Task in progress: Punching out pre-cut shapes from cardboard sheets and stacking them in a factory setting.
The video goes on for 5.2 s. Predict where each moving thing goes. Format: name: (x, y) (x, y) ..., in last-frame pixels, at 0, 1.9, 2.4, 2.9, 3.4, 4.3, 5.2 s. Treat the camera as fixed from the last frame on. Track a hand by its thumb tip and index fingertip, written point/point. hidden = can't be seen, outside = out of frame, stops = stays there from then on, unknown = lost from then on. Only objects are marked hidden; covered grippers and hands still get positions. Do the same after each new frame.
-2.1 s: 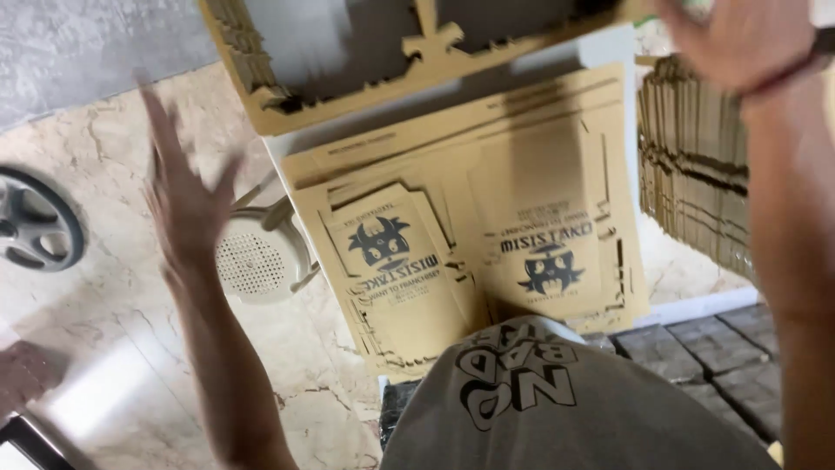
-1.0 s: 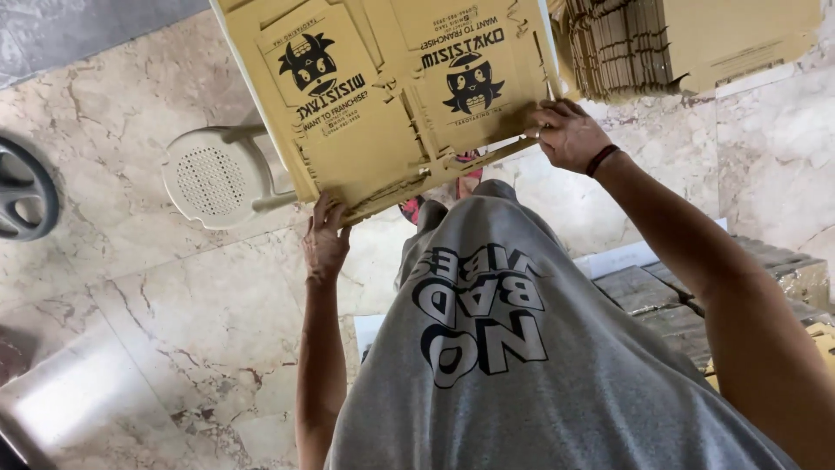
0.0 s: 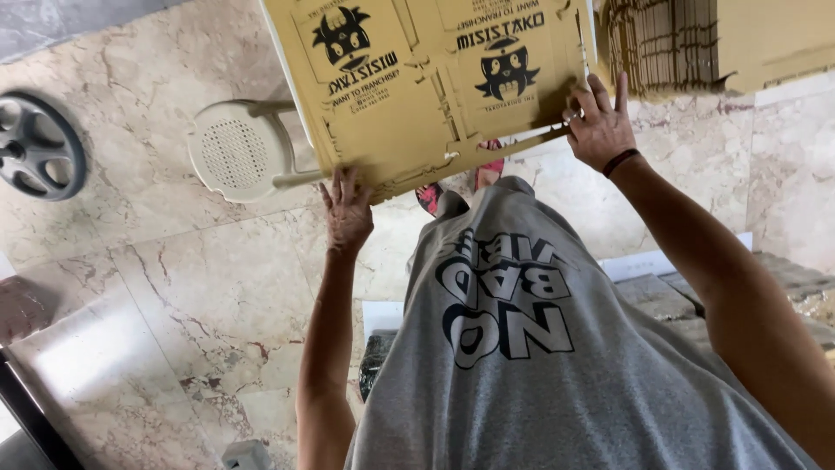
cardboard offcut frame with two openings: (428, 65) outside outside outside outside outside outside
bunch of printed cardboard box cutouts: (365, 81) (365, 81) (365, 81) (365, 81) (365, 81) (365, 81) (404, 118)
left hand: (363, 205)/(373, 187) outside outside outside outside (350, 104)/(302, 90) (365, 144)/(357, 122)

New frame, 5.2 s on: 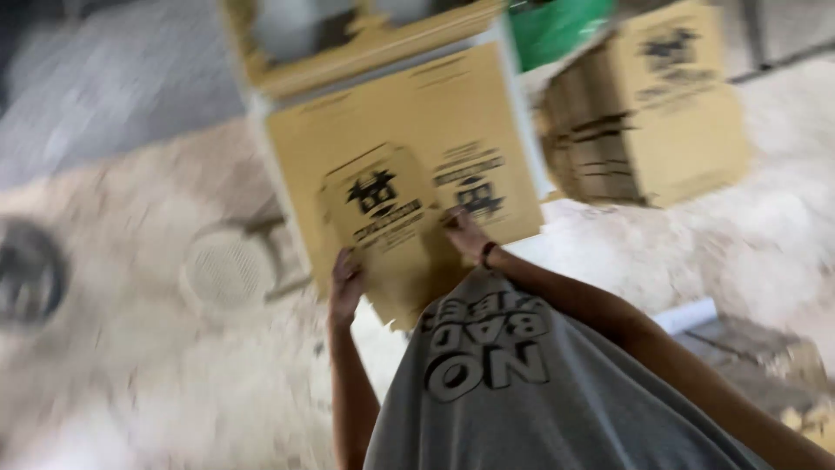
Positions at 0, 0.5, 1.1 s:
bunch of printed cardboard box cutouts: (391, 235) (695, 70) (677, 96)
left hand: (361, 262)/(352, 243) (635, 116)/(608, 71) (669, 134)/(610, 122)
right hand: (442, 223)/(442, 210) (756, 67)/(773, 47) (731, 112)/(738, 117)

